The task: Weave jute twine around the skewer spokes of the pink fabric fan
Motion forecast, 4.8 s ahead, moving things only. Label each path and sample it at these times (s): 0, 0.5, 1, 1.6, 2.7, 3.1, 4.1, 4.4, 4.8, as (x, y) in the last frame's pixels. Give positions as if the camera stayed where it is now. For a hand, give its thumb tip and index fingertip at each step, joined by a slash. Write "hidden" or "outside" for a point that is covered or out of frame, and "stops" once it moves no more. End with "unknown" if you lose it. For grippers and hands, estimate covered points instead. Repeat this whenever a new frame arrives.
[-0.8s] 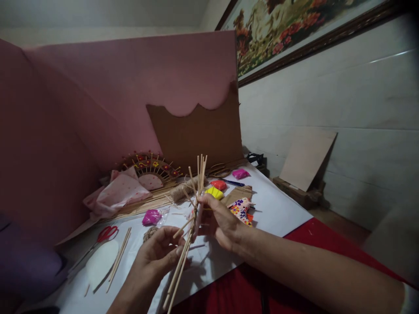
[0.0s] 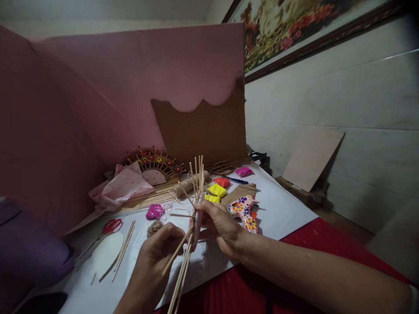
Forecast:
pink fabric fan with skewer spokes: (196, 223) (195, 226) (195, 226) (192, 221) (202, 199) (204, 197) (209, 192) (205, 195) (196, 208)
jute twine strand: (189, 232) (188, 228) (187, 227) (184, 225) (185, 227) (186, 226) (181, 221) (184, 222) (181, 235)
left hand: (191, 238)/(190, 248) (190, 236)/(190, 233) (188, 234)/(188, 228) (183, 233)/(183, 226) (171, 248)/(178, 241) (179, 246)/(179, 244) (169, 238)/(166, 227) (178, 233)/(171, 244) (165, 225)/(159, 235)
right hand: (199, 205)/(198, 210) (197, 208)/(197, 214) (196, 207)/(196, 215) (188, 223)/(192, 214) (203, 197)/(201, 199) (202, 194)/(203, 196) (209, 184)/(210, 186) (207, 185)/(204, 191) (198, 203)/(196, 207)

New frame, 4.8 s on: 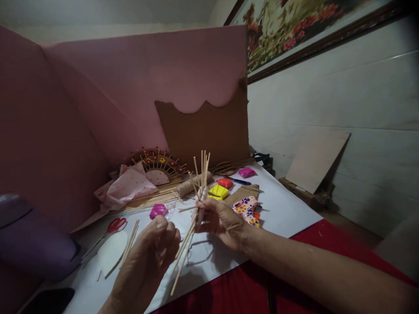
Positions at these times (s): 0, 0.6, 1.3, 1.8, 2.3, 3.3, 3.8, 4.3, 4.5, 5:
jute twine strand: (185, 234) (190, 224) (190, 222) (191, 223) (189, 226) (190, 228) (190, 228) (190, 228) (191, 226) (186, 221)
left hand: (170, 224)/(164, 233) (189, 242)/(192, 221) (186, 237)/(186, 222) (189, 240)/(190, 226) (184, 233)/(183, 228) (186, 237)/(186, 231) (188, 238)/(186, 231) (188, 238)/(188, 230) (187, 240)/(190, 233) (182, 234)/(185, 224)
right hand: (201, 203)/(199, 207) (198, 208)/(197, 204) (198, 205)/(196, 211) (197, 208)/(196, 213) (196, 209)/(196, 215) (198, 208)/(197, 217) (198, 208)/(199, 218) (198, 207)/(198, 216) (200, 203)/(198, 209) (194, 197)/(196, 201)

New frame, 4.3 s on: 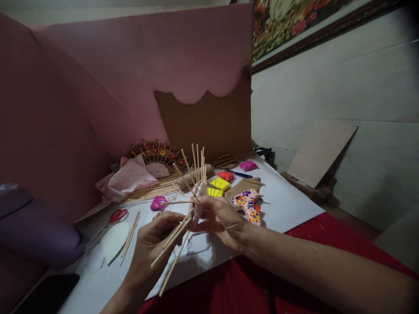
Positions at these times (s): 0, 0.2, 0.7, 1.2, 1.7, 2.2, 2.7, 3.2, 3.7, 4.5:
pink fabric fan with skewer spokes: (198, 203) (199, 199) (196, 194) (172, 179) (190, 183) (204, 192) (203, 186) (202, 187) (199, 189) (193, 202)
jute twine strand: (189, 219) (190, 218) (185, 212) (151, 201) (158, 210) (171, 212) (178, 215) (183, 220) (182, 218) (185, 232)
left hand: (187, 229)/(187, 221) (186, 231)/(189, 224) (181, 225)/(184, 215) (150, 214)/(153, 207) (157, 208)/(164, 223) (172, 211)/(178, 219) (173, 218)/(178, 221) (175, 221)/(179, 224) (176, 222)/(179, 229) (179, 231)/(184, 238)
right hand: (197, 199)/(198, 207) (199, 195)/(197, 201) (194, 189)/(196, 193) (174, 179)/(176, 177) (173, 196)/(171, 196) (185, 205)/(183, 204) (190, 197)/(188, 203) (196, 197)/(192, 203) (192, 202)/(190, 204) (194, 214)/(191, 216)

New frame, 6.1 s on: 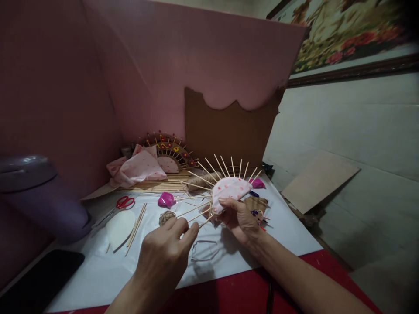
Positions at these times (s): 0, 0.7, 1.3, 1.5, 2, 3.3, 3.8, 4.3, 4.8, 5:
pink fabric fan with skewer spokes: (228, 193) (229, 192) (219, 209) (220, 207) (216, 208) (217, 204) (223, 196) (223, 195) (222, 196) (218, 203)
jute twine strand: (203, 223) (209, 220) (201, 230) (200, 229) (202, 233) (199, 226) (198, 215) (194, 215) (189, 213) (190, 217)
left hand: (188, 228)/(197, 227) (196, 235)/(207, 231) (201, 230)/(200, 244) (198, 230)/(198, 241) (201, 234)/(199, 246) (194, 224)/(186, 236) (185, 215)/(188, 223) (184, 219)/(180, 216) (178, 211)/(175, 208) (182, 213)/(181, 213)
right hand: (221, 200)/(220, 201) (228, 196)/(224, 195) (217, 219)/(208, 219) (217, 218)/(208, 218) (218, 216)/(209, 217) (215, 210)/(210, 213) (220, 202)/(216, 202) (219, 200)/(215, 204) (221, 203)/(217, 205) (218, 210)/(211, 214)

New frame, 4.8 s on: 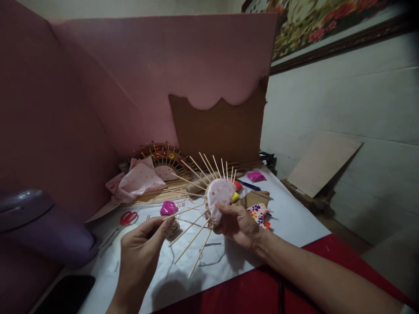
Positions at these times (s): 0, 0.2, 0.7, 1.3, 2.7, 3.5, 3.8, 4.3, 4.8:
pink fabric fan with skewer spokes: (219, 199) (215, 206) (211, 213) (209, 214) (223, 191) (222, 192) (222, 193) (216, 197) (215, 201)
jute twine strand: (188, 222) (189, 225) (192, 226) (193, 227) (196, 211) (193, 210) (194, 211) (195, 209) (201, 218)
left hand: (175, 222)/(174, 219) (180, 223)/(180, 222) (185, 225)/(185, 224) (189, 224)/(190, 226) (182, 228)/(187, 225) (178, 222)/(184, 234) (182, 224)/(187, 233) (189, 225)/(189, 210) (202, 225)/(203, 217)
right hand: (218, 206)/(215, 209) (216, 214)/(210, 219) (214, 224)/(206, 228) (210, 226)/(202, 226) (219, 200)/(217, 201) (219, 201)/(215, 201) (219, 202)/(215, 204) (216, 206)/(212, 209) (213, 211)/(209, 211)

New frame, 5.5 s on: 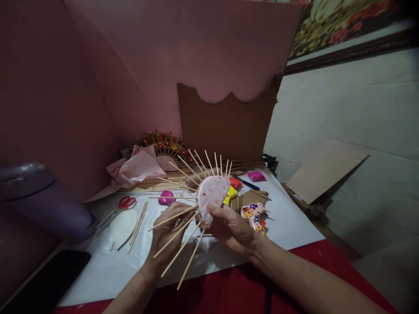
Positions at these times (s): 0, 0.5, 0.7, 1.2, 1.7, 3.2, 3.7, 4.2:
pink fabric fan with skewer spokes: (212, 197) (211, 199) (211, 199) (212, 196) (212, 197) (211, 201) (203, 214) (204, 213)
jute twine strand: (196, 212) (195, 213) (195, 213) (193, 211) hidden (194, 214) (186, 218) (187, 211)
left hand: (194, 216)/(199, 212) (193, 215)/(198, 211) (194, 214)/(198, 212) (190, 215)/(190, 218) unknown
right hand: (210, 207)/(204, 205) (209, 209)/(204, 208) (208, 210)/(204, 209) (211, 206)/(206, 207) (211, 206)/(205, 207) (215, 213)/(204, 211) (209, 228)/(196, 222) (211, 225)/(197, 220)

